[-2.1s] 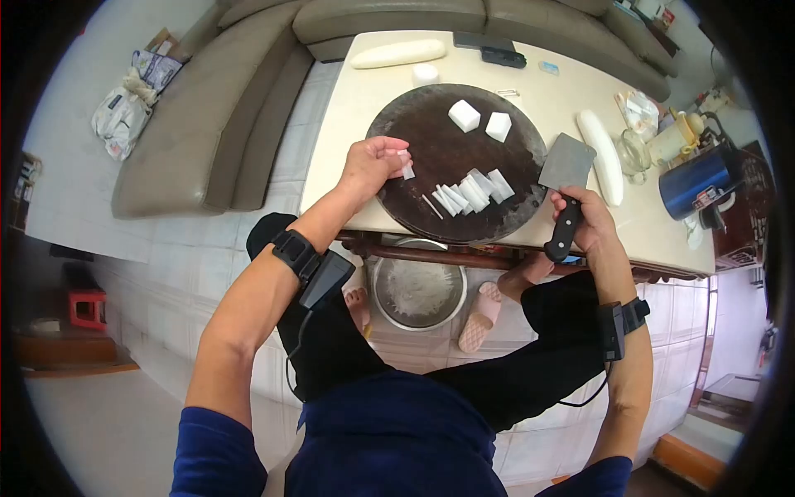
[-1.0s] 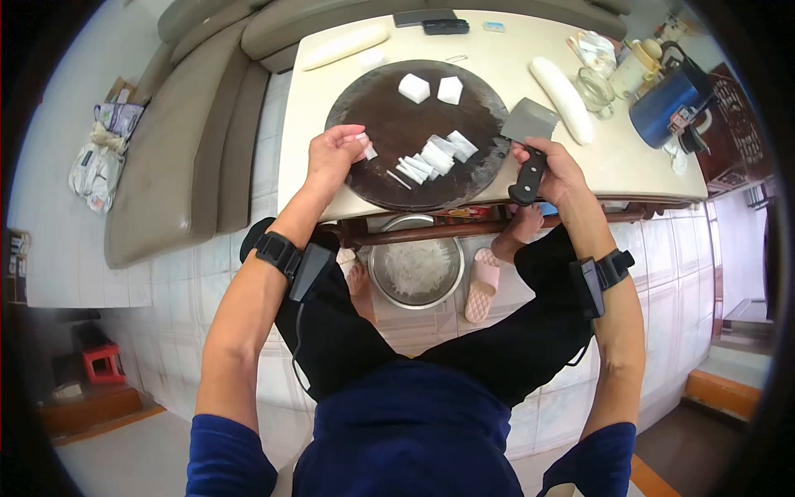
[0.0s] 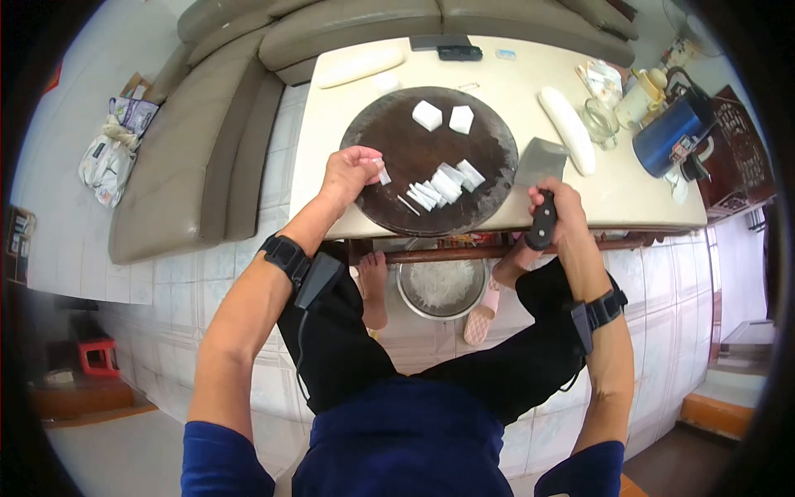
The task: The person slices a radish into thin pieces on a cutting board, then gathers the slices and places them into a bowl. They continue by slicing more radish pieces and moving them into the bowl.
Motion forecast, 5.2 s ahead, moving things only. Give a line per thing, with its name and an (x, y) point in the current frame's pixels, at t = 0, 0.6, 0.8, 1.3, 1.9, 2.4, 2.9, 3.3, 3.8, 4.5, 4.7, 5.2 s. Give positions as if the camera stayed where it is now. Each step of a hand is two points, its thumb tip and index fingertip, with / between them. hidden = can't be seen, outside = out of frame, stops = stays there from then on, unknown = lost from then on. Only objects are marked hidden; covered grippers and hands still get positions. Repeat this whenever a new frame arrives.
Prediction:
steel cleaver with black handle: (542, 175) (524, 155) (517, 151) (516, 154) (520, 162) (516, 162) (519, 162) (520, 165) (536, 168) (542, 173) (541, 173) (531, 165)
thin white radish slice: (381, 173) (396, 195) (396, 173) (406, 155) (406, 155) (406, 155) (406, 155) (406, 155) (409, 168) (407, 152) (415, 159) (451, 156)
stack of wide radish slices: (451, 181) (451, 181) (451, 181) (451, 181) (451, 181) (451, 181) (451, 181) (465, 175) stops
left hand: (382, 163)/(381, 157) (399, 185)/(400, 177) (390, 166)/(394, 156) (410, 206)/(420, 187) (405, 208)/(411, 197) (425, 217)/(432, 195) (426, 224)/(425, 200) (453, 214)/(450, 184) (412, 177)/(410, 159) (409, 151)/(410, 135) (411, 163)/(409, 151) (420, 156)/(431, 142)
right hand: (539, 182)/(535, 185) (531, 166)/(527, 177) (524, 162)/(521, 176) (529, 166)/(525, 173) (534, 173)/(528, 180) (529, 175)/(524, 182) (533, 175)/(528, 181) (532, 178)/(527, 188) (549, 179)/(544, 190) (553, 183)/(547, 196) (551, 183)/(546, 197) (539, 195)/(534, 208)

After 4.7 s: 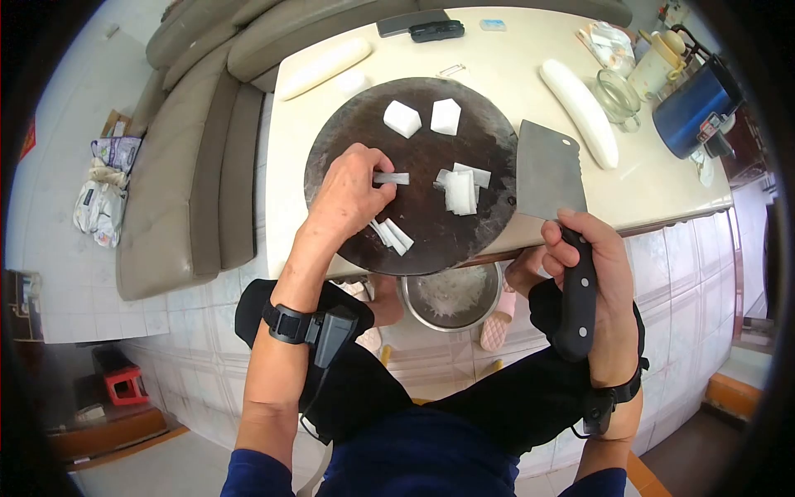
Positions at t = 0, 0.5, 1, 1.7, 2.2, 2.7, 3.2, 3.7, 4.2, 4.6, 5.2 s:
steel cleaver with black handle: (553, 193) (538, 189) (444, 228) (431, 208) (434, 224) (445, 217) (438, 223) (435, 228) (434, 226) (432, 229) (433, 233)
thin white radish slice: (391, 178) (435, 168) stops
small bunch of narrow radish slices: (393, 236) (393, 236) (397, 234) (410, 229) (411, 224) (400, 223) (400, 226) (412, 225) (403, 221) stops
left hand: (386, 185)/(382, 170) (389, 184)/(400, 164) (394, 265)/(400, 243) (400, 276)/(414, 235) (395, 278)/(403, 233) (379, 250)/(383, 225) (381, 242)/(381, 225) (381, 255)/(400, 225) (382, 237)/(383, 218) (381, 232)/(380, 212) (369, 230)/(369, 216)
right hand: (568, 207)/(561, 228) (551, 236)/(544, 253) (484, 294)/(483, 280) (471, 260)/(469, 242) (484, 278)/(475, 253) (499, 266)/(484, 243) (497, 277)/(489, 253) (495, 280)/(487, 256) (495, 280)/(487, 254) (496, 282)/(488, 258) (501, 277)/(488, 257)

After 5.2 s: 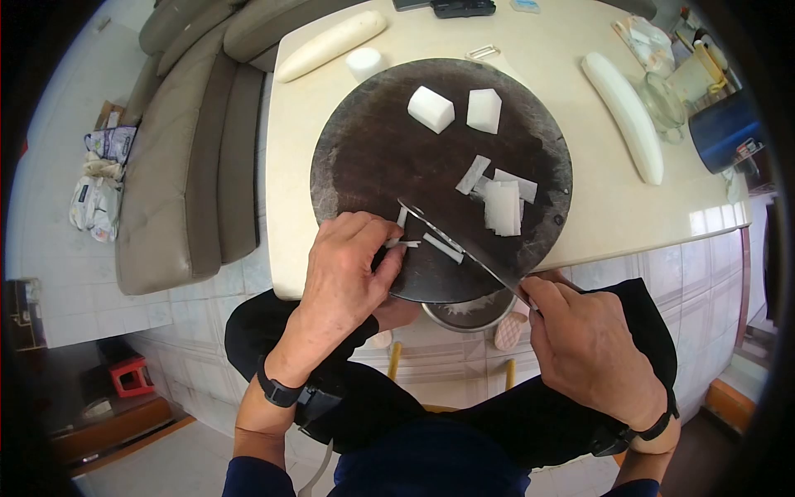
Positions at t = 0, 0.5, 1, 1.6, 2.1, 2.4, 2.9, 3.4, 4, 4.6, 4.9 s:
steel cleaver with black handle: (472, 261) (468, 256) (470, 259) (470, 255) (486, 244) (480, 245) (480, 245) (480, 244) (497, 232) (463, 259) (461, 258)
small bunch of narrow radish slices: (435, 246) (435, 251) (435, 270) (441, 254) (438, 246) (436, 249) (437, 252) (438, 252) (440, 252) (450, 266) hidden
left hand: (392, 250)/(394, 233) (391, 256)/(405, 241) (422, 288)/(427, 274) (418, 264)/(420, 246) (380, 251)/(385, 241) (381, 253)/(392, 237) (404, 275)/(414, 265) (397, 272)/(405, 265) (409, 258)/(421, 240) (452, 296)/(441, 263) (450, 293)/(439, 267)
right hand: (547, 318)/(534, 295) (548, 321)/(535, 292) (539, 329)/(539, 305) (541, 324)/(535, 299) (549, 314)/(541, 291) (546, 314)/(543, 296) (548, 309)/(533, 288) (550, 306)/(534, 283) (556, 308)/(550, 280) (537, 328)/(528, 284) (528, 330)/(525, 290)

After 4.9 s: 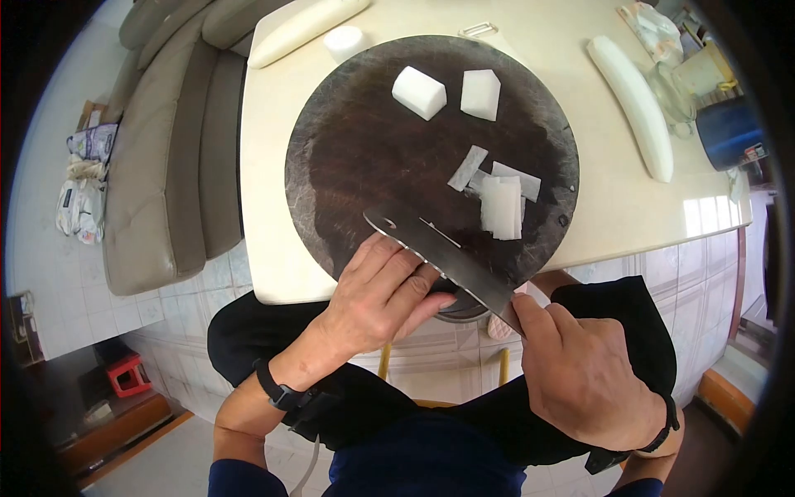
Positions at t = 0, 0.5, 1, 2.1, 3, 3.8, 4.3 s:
steel cleaver with black handle: (453, 266) (442, 267) (408, 245) (423, 232) (429, 238) (441, 219) (434, 262)
left hand: (442, 300)/(430, 273) (436, 302)/(428, 281) (432, 298)/(427, 278) (437, 295)/(437, 260) (434, 292)/(438, 257) (432, 294)/(436, 271) (432, 292)/(434, 270)
right hand: (527, 346)/(525, 303) (514, 345)/(517, 303) (492, 329)/(491, 290) (502, 323)/(504, 300) (509, 320)/(514, 310) (516, 302)/(527, 294) (516, 332)/(522, 324)

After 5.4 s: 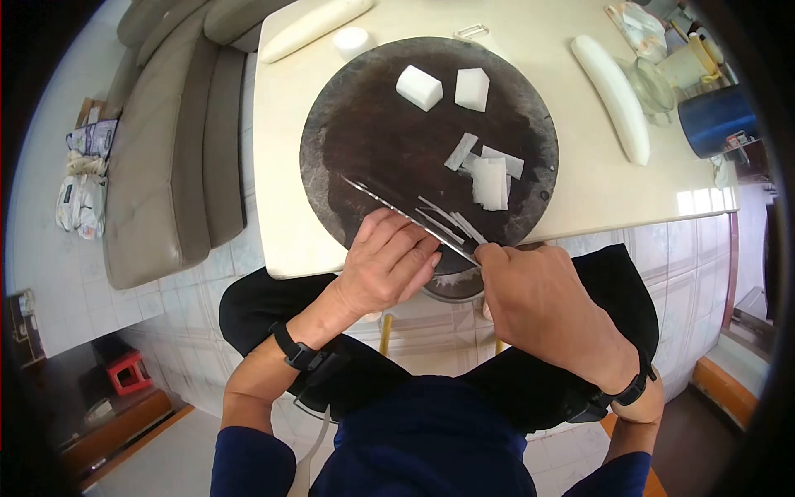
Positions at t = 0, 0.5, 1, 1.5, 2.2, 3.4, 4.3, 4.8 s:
steel cleaver with black handle: (422, 227) (428, 207) (431, 225) (432, 198) (402, 241) (421, 212) (419, 220) (426, 232)
left hand: (428, 257)/(431, 240) (430, 254)/(435, 235) (428, 256)/(435, 236) (426, 261)/(430, 241) (418, 264)/(418, 250) (422, 258)/(429, 240) (419, 261)/(425, 241) (417, 260)/(423, 243)
right hand: (497, 287)/(498, 278) (489, 267)/(494, 261) (505, 283)/(509, 276) (490, 253)/(499, 253) (486, 300)/(477, 290) (488, 272)/(491, 267) (487, 279)/(494, 277) (504, 289)/(508, 285)

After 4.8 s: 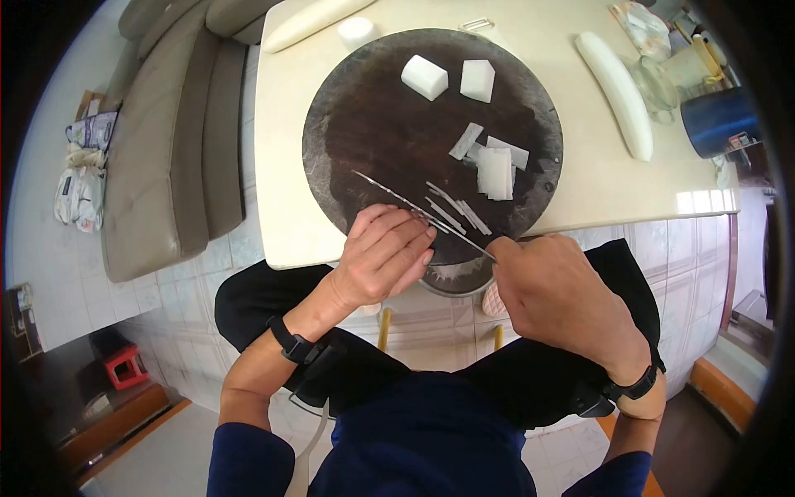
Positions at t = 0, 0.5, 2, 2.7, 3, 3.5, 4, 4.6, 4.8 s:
steel cleaver with black handle: (432, 220) (410, 187) (419, 227) (421, 187) (419, 194) (422, 174) (419, 173) (490, 190) (532, 264)
small bunch of narrow radish slices: (448, 214) (441, 214) (443, 215) (429, 227) (427, 228) (428, 218) (425, 221) stops
left hand: (422, 250)/(427, 233) (424, 252)/(431, 234) (419, 260)/(420, 244) (409, 262)/(417, 245) (407, 265)/(413, 249) (416, 262)/(422, 237) (363, 170)/(414, 162) (360, 187)/(380, 179) (394, 206)/(404, 183)
right hand: (509, 279)/(515, 275) (466, 254)/(471, 246) (483, 291)/(489, 285) (472, 252)/(482, 251) (474, 256)/(484, 253) (478, 245)/(493, 245) (459, 232)/(463, 257) (517, 244)/(510, 264) (544, 322)/(534, 335)

